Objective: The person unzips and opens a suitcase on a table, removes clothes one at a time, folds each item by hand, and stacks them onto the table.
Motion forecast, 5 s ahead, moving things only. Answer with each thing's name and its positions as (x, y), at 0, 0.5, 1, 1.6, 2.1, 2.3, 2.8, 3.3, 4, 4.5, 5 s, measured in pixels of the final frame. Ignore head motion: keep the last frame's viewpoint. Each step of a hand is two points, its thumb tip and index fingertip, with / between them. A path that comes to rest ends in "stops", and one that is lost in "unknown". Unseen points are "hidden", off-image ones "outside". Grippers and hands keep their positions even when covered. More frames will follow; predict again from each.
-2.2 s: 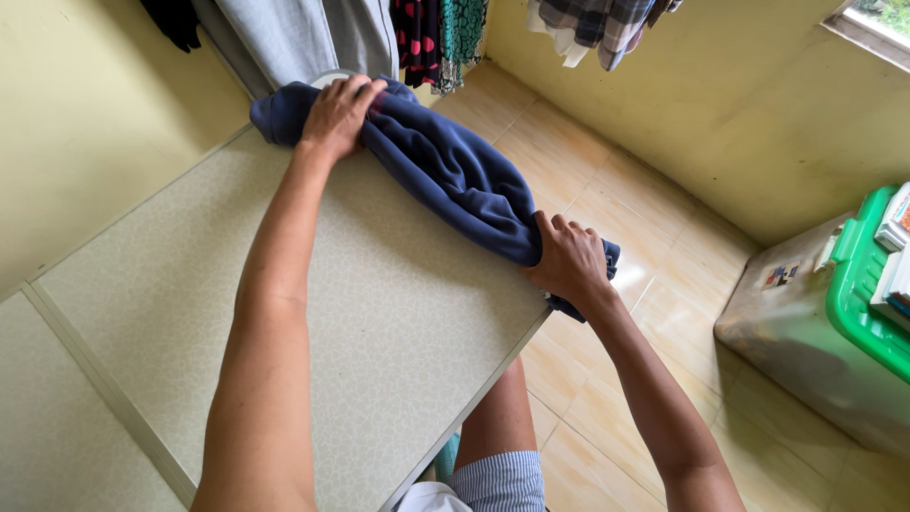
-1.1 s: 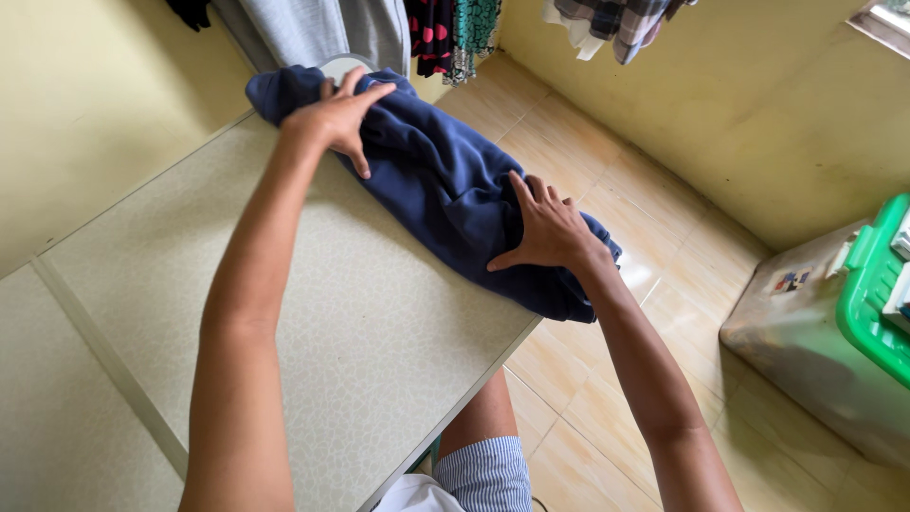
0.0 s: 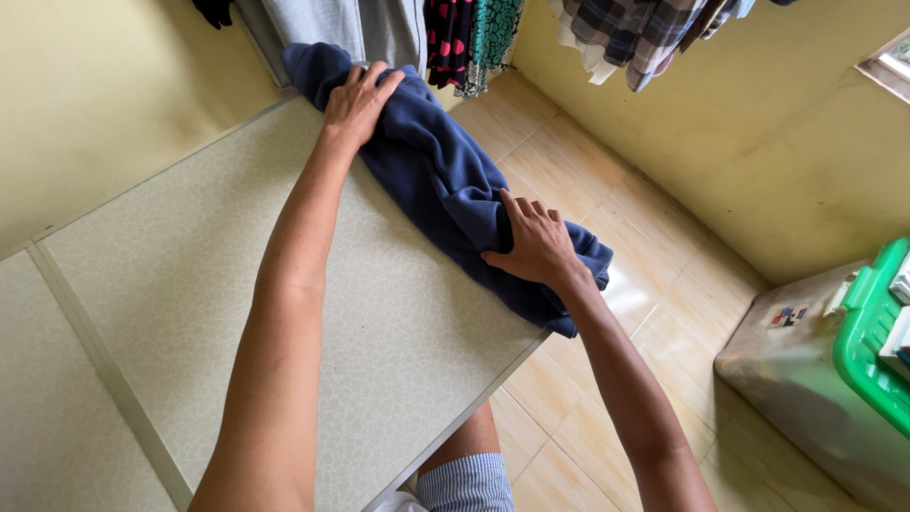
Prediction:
left hand: (361, 103)/(401, 71) (352, 151)/(357, 106) (268, 282)/(261, 270) outside outside outside outside outside outside outside outside
right hand: (485, 260)/(504, 190) (467, 235)/(490, 180) (417, 294)/(417, 265) (352, 392)/(350, 376) (215, 448)/(214, 432) (150, 477)/(145, 458) outside outside outside outside outside

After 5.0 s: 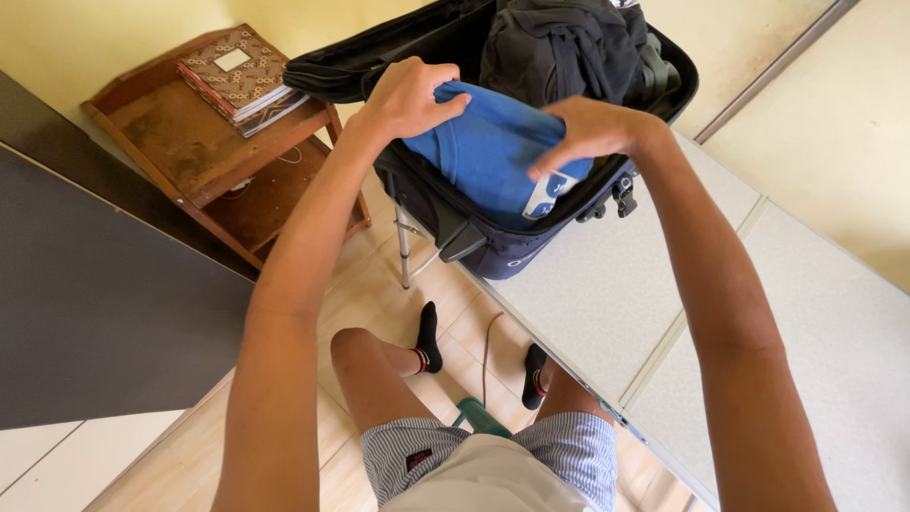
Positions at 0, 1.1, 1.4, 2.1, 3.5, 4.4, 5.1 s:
bright blue printed T-shirt: (495, 154) (544, 149) (546, 160) (597, 138) (673, 204) (755, 301) (798, 352)
left hand: (465, 100)/(442, 94) (514, 130)/(522, 115) (524, 168)/(526, 130) (524, 117)/(547, 101) (656, 235)/(689, 154) (727, 247)/(779, 239) (799, 291)/(839, 275)
right hand: (534, 183)/(521, 134) (593, 187)/(594, 155) (600, 228)/(568, 155) (668, 114)/(657, 96) (698, 249)/(713, 196) (836, 346)/(728, 310) (815, 438)/(787, 350)

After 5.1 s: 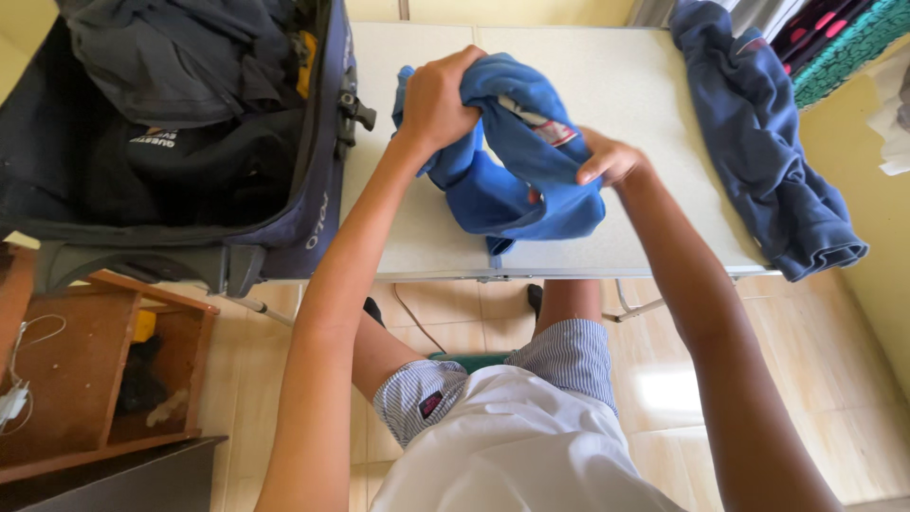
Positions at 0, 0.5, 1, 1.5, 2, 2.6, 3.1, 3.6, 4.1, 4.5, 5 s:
bright blue printed T-shirt: (533, 135) (594, 123) (679, 111) (758, 80) (808, 48) (787, 75) (766, 83) (778, 78) (796, 105) stops
left hand: (484, 96)/(488, 64) (539, 59)/(554, 28) (577, 61)/(596, 30) (634, 42)/(662, 8) outside outside (699, 10)/outside (688, 33)/outside (684, 67)/(703, 30) (659, 97)/(658, 82) (580, 126)/(576, 125)
right hand: (580, 183)/(529, 140) (620, 199)/(585, 176) (766, 210)/(729, 164) (896, 161)/(856, 89) (897, 136)/(889, 62) (836, 158)/(864, 95) (814, 155)/(853, 97) (794, 139)/(844, 100) (839, 125)/(858, 108) (789, 147)/(799, 130) (720, 176)/(722, 166)

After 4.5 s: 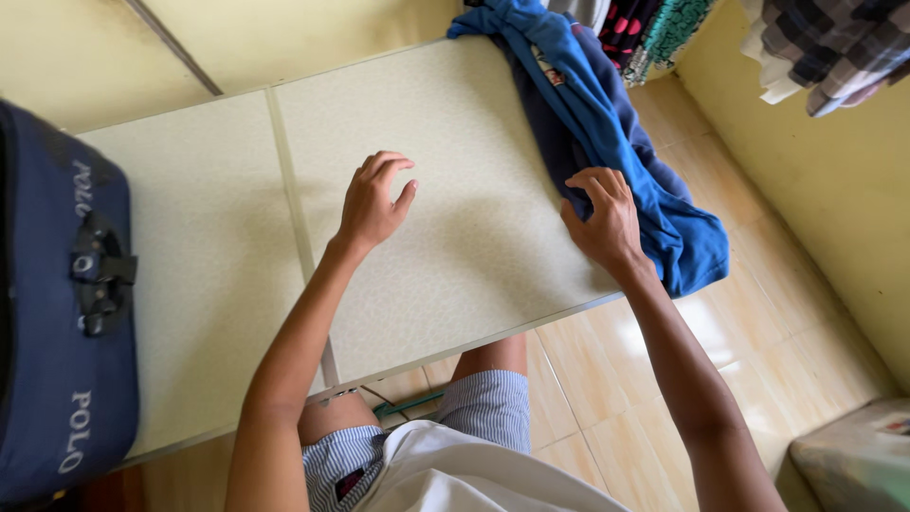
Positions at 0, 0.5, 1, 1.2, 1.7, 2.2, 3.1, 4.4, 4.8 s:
left hand: (416, 182)/(410, 166) (296, 272)/(292, 271) (219, 332)/(214, 329) (200, 355)/(195, 353) (109, 409)/(103, 410) outside outside outside outside
right hand: (567, 205)/(571, 186) (489, 265)/(490, 251) (450, 294)/(452, 285) (431, 294)/(431, 285) (337, 254)/(328, 246) (261, 253)/(254, 247) outside outside outside

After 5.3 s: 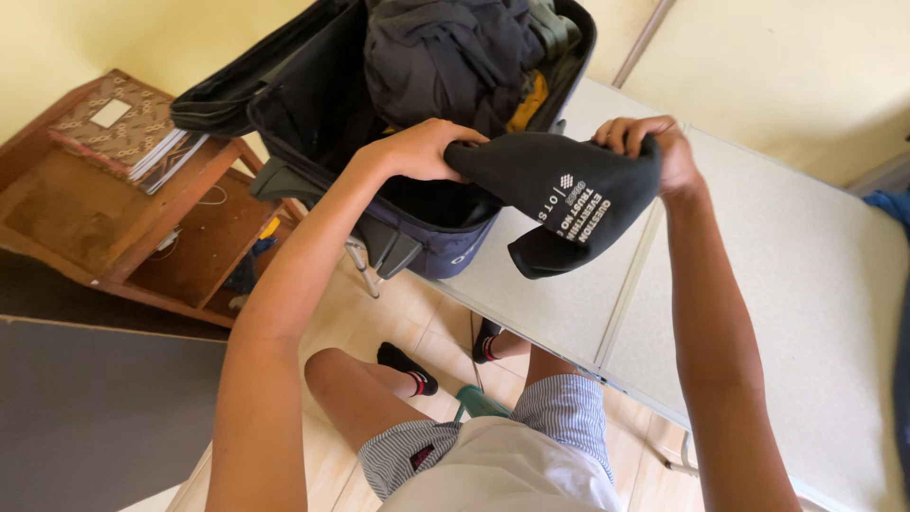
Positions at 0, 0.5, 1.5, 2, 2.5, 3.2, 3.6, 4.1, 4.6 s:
black T-shirt with white lettering: (555, 185) (538, 204) (690, 258) (770, 270) (758, 266) (752, 303) (762, 301) (818, 300) (903, 354)
left hand: (464, 185)/(490, 147) (498, 195)/(512, 151) (689, 215)/(704, 182) (737, 206)/(765, 176) (715, 223)/(749, 204) (863, 353)/(873, 283) (863, 333)/(864, 300) outside/(902, 253) outside
right hand: (633, 141)/(636, 153) (555, 204)/(554, 133) (737, 255)/(682, 207) (846, 289)/(757, 260) (871, 342)/(853, 315) outside/(893, 310) outside outside outside

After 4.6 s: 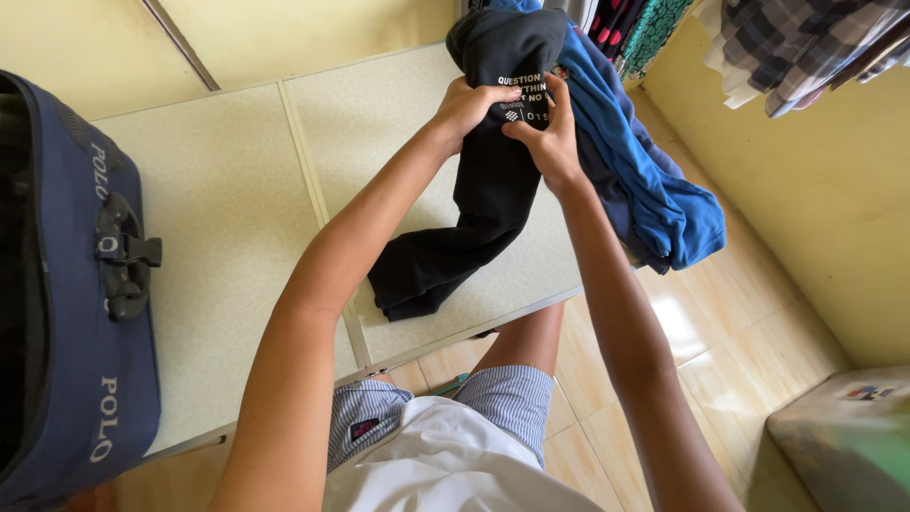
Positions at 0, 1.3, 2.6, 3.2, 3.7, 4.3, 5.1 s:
black T-shirt with white lettering: (498, 171) (575, 40) (573, 46) stops
left hand: (516, 93)/(514, 95) outside outside (565, 38)/(552, 4) (440, 150)/(435, 150) (335, 228)/(332, 225) (100, 311)/(83, 305)
right hand: (506, 130)/(535, 73) (641, 79)/(632, 54) (590, 113)/(615, 54) (612, 99)/(639, 56) (523, 154)/(525, 147) (476, 178)/(477, 172) (259, 181)/(235, 160)

